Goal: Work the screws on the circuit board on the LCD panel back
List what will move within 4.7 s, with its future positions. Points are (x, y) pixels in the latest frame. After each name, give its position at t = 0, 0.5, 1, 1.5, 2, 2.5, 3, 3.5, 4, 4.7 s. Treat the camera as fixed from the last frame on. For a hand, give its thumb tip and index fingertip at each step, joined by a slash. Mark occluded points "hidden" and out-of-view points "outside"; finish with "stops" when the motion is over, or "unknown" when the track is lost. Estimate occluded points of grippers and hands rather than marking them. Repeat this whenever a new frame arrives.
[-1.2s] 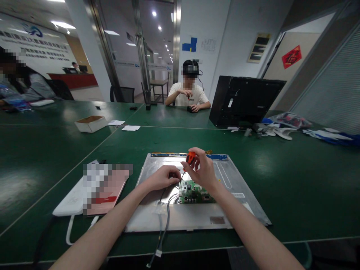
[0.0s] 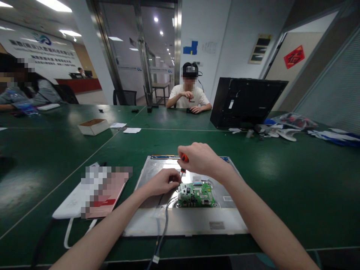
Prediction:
right hand: (181, 161)/(182, 159) (174, 164)/(183, 165) (177, 169)/(181, 165) (182, 169)/(179, 161) (182, 165)/(180, 160) (179, 165)/(182, 163) (175, 167)/(180, 165) (176, 169)/(180, 163) (178, 169)/(178, 163) (174, 166)/(182, 163)

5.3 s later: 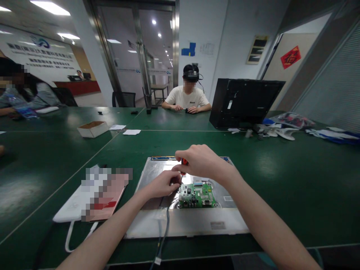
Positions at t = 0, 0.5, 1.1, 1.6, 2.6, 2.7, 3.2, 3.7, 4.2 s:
right hand: (176, 168)/(181, 163) (178, 169)/(178, 162) (183, 170)/(177, 161) (181, 167)/(181, 162) (178, 169)/(180, 162) (176, 168)/(182, 163) (178, 170)/(180, 163) (180, 169)/(177, 162) (182, 168)/(177, 161)

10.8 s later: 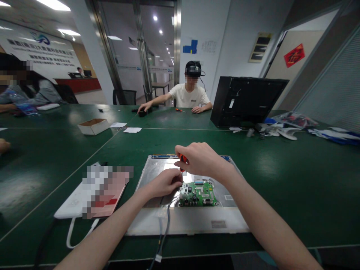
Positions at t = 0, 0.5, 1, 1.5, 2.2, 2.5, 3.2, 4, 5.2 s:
orange and black screwdriver: (183, 162) (183, 162) (184, 162) (183, 162) (184, 162) (184, 163) (184, 163) (184, 163) (190, 155)
left hand: (180, 183)/(182, 184) (180, 184)/(182, 184) (181, 183)/(182, 184) (181, 184)/(182, 184) (181, 183)/(182, 183) (181, 184)/(182, 184) (181, 184)/(182, 183) (181, 184)/(182, 184) (176, 174)/(181, 170)
right hand: (178, 163)/(180, 158) (175, 164)/(181, 158) (177, 164)/(179, 157) (178, 164)/(180, 159) (182, 162)/(180, 157) (180, 164)/(180, 158) (185, 167)/(180, 161) (183, 165)/(179, 156) (186, 157)/(187, 150)

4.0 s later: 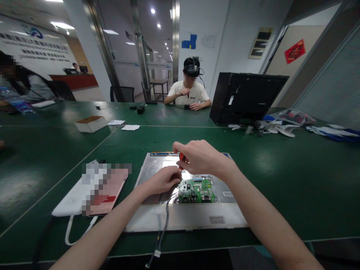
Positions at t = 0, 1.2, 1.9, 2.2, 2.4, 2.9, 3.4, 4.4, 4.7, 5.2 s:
orange and black screwdriver: (183, 160) (189, 152) (189, 153) (192, 152) (192, 153) (190, 159) (190, 166) (184, 177) (182, 179) (181, 179)
left hand: (179, 181)/(181, 181) (175, 171)/(180, 167) (175, 173)/(176, 175) (176, 176)/(176, 176) (180, 197)/(180, 195) (180, 205)/(180, 203) stops
right hand: (181, 162)/(177, 154) (185, 154)/(185, 147) (185, 156)/(186, 148) (188, 154)/(188, 147) (188, 156)/(189, 148) (185, 162)/(186, 155) (186, 172)/(183, 163) (182, 182)/(180, 177) (180, 184)/(178, 179) (179, 185)/(178, 179)

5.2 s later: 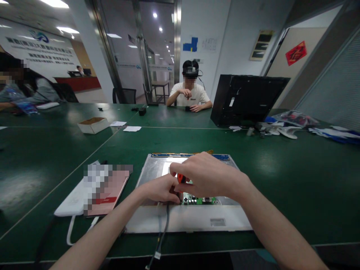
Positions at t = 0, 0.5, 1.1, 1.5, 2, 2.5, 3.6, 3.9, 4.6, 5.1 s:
right hand: (180, 186)/(179, 180) (180, 185)/(180, 181) (180, 184)/(177, 179) (179, 186)/(178, 180) (187, 188)/(182, 185) (181, 185)/(180, 182) (181, 187)/(181, 184) (179, 184)/(179, 180) stops

